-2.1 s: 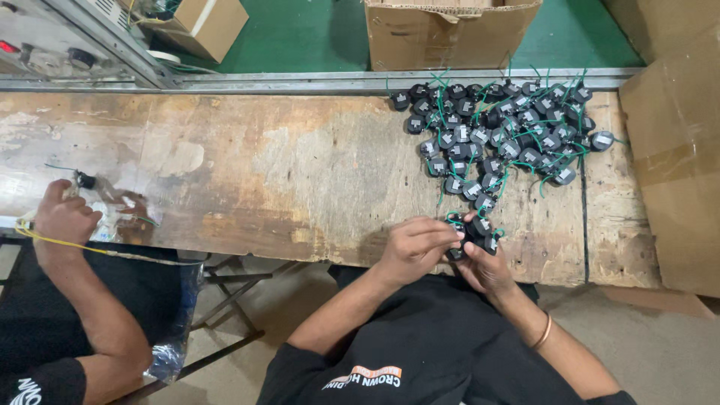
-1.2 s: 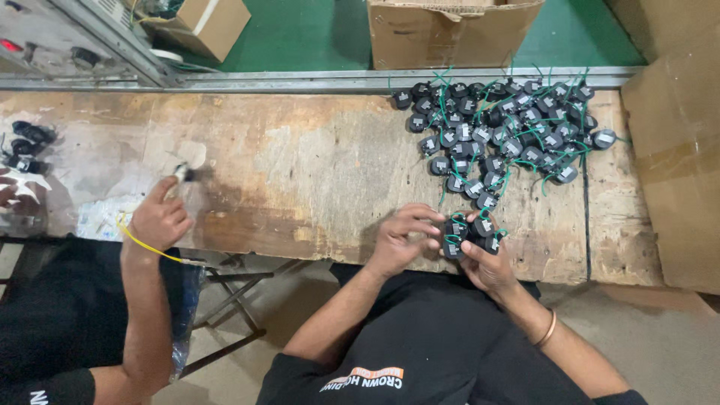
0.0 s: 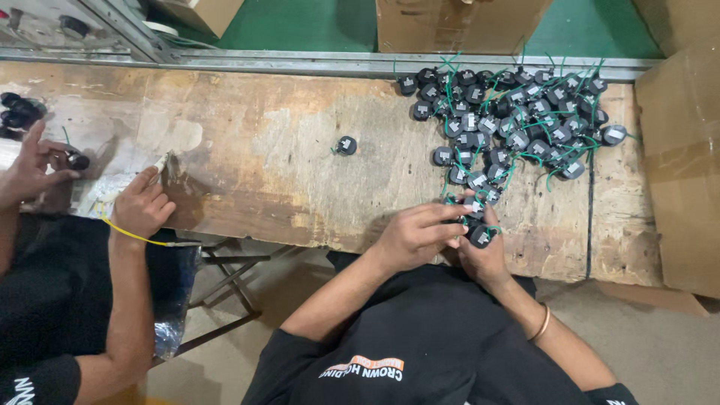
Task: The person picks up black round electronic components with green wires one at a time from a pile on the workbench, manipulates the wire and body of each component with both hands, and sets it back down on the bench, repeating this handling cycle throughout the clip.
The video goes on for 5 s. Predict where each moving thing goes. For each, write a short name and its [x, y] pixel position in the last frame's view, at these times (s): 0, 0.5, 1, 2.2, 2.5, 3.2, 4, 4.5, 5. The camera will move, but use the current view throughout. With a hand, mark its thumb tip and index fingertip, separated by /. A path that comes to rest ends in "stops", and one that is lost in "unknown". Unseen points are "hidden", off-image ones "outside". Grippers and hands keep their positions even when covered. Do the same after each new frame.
bunch of black round components with green wires: [477, 223] [472, 227] [462, 233] [455, 229] [459, 228] [460, 240] [467, 238] hidden hidden
left hand: [452, 237]/[459, 227] [453, 239]/[447, 227] [161, 300]/[112, 279] [243, 218]/[217, 189] [337, 152]/[332, 136] [453, 222]/[468, 212] [439, 237]/[428, 227] [389, 207]/[382, 199] [367, 191]/[351, 176]
right hand: [454, 238]/[469, 193] [449, 241]/[465, 201] [459, 256]/[465, 208] [454, 251]/[455, 204] [464, 251]/[459, 201] [437, 255]/[443, 213] [451, 260]/[464, 213] unknown

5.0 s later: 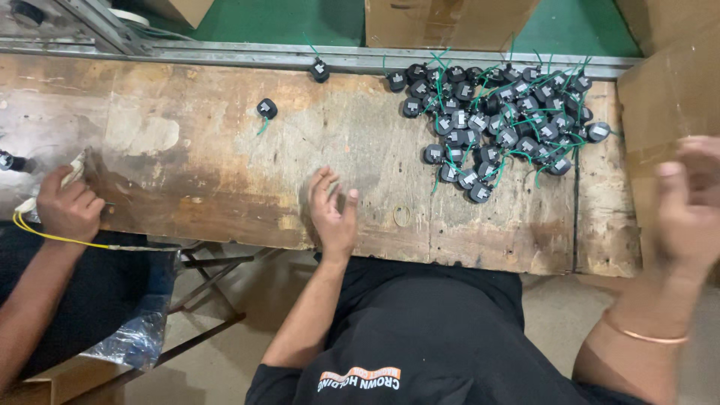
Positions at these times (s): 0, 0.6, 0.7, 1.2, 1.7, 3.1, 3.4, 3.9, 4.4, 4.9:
pile of black round components with green wires: [493, 117] [497, 118] [491, 115] [473, 119] [456, 115] [449, 137] stops
left hand: [355, 190]/[338, 174] [365, 184]/[356, 167] [365, 183]/[357, 166] [365, 185]/[357, 168] [380, 191]/[373, 166] [378, 183]/[361, 159] [371, 197]/[362, 181] [250, 229]/[231, 217] [119, 287]/[25, 314] [188, 229]/[138, 265]
right hand: [606, 171]/[632, 157] [457, 196]/[518, 142] [436, 190]/[490, 138] [421, 191]/[429, 150] [523, 76]/[544, 54] [459, 201]/[451, 179] [426, 262]/[419, 251] [433, 258]/[426, 247] [432, 254]/[426, 241] [434, 251]/[428, 238]

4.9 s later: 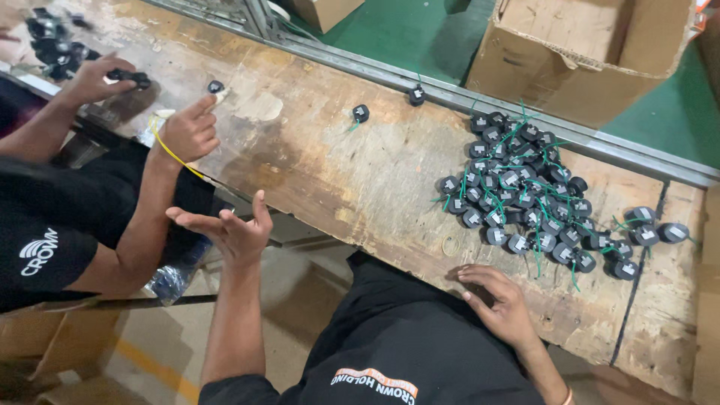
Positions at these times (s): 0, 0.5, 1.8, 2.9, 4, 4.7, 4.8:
black round component with green wire: [361, 113] [361, 113] [441, 170] hidden hidden hidden hidden
bunch of black round components with green wires: hidden hidden hidden [470, 280] [472, 286] [486, 279] [477, 284]
black round component with green wire: hidden hidden hidden [439, 165] [454, 166] hidden hidden
left hand: [256, 191]/[216, 203] [166, 162]/[90, 156] [440, 179]/[452, 156] [459, 288]/[467, 275] [428, 184]/[445, 163] [482, 287]/[478, 274] [477, 277]/[478, 264]
right hand: [465, 294]/[463, 279] [459, 286]/[459, 275] [469, 286]/[468, 277] [455, 288]/[460, 270] [460, 289]/[460, 270] [468, 290]/[479, 257] [460, 295]/[469, 268]

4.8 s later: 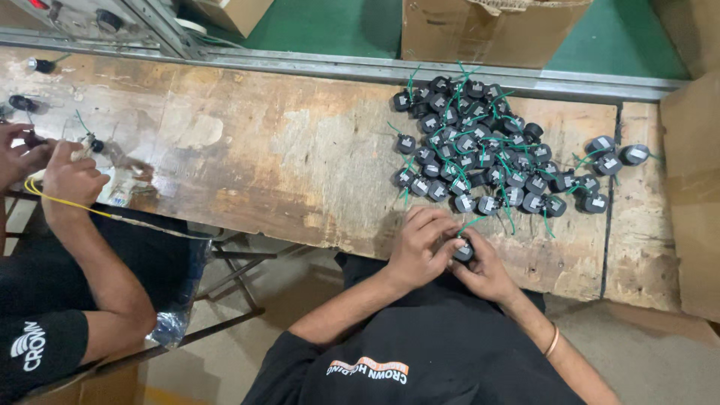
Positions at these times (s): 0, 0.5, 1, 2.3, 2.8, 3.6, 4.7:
left hand: [459, 246]/[456, 234] [450, 263]/[445, 252] [452, 253]/[448, 247] [419, 110]/[420, 84] [341, 104]/[319, 77] [466, 237]/[474, 230] [452, 263]/[445, 252]

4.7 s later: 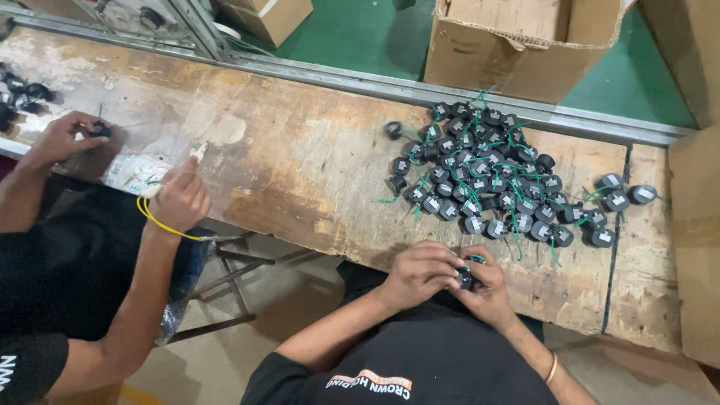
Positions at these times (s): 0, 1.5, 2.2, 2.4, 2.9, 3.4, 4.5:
bunch of black round components with green wires: [468, 276] [489, 266] [484, 271] [474, 277] [479, 265] [479, 253] [483, 255]
black round component with green wire: hidden [402, 165] [402, 165] [402, 165] [416, 149] [443, 265] hidden
left hand: [456, 283]/[451, 272] [430, 222]/[433, 218] [469, 272]/[467, 262] [472, 269]/[464, 256] [410, 177]/[411, 150] [439, 243]/[435, 235] [407, 205]/[414, 188]
right hand: [446, 285]/[452, 266] [467, 270]/[473, 247] [460, 273]/[469, 255] [454, 278]/[460, 255] [471, 279]/[470, 257] [484, 266]/[478, 240] [493, 264]/[484, 241]

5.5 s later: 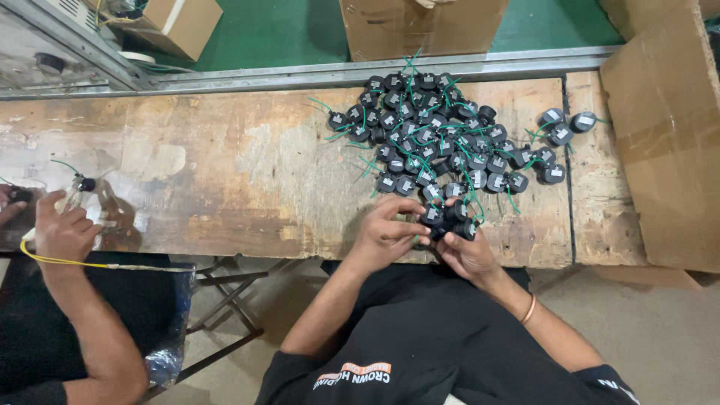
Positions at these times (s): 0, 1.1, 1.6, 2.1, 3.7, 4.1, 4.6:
bunch of black round components with green wires: [449, 219] [439, 229] [446, 226] [439, 227] outside hidden hidden
black round component with green wire: hidden hidden hidden hidden [382, 164] [366, 168] [432, 234]
left hand: [420, 240]/[422, 231] [423, 237]/[401, 236] [399, 193]/[389, 182] [427, 224]/[424, 212] [383, 172]/[377, 157] [358, 163]/[358, 154] [430, 225]/[431, 218]
right hand: [448, 238]/[449, 205] [427, 249]/[436, 218] [444, 237]/[447, 206] [435, 241]/[427, 195] outside [689, 89]/[718, 66] [428, 244]/[427, 229]

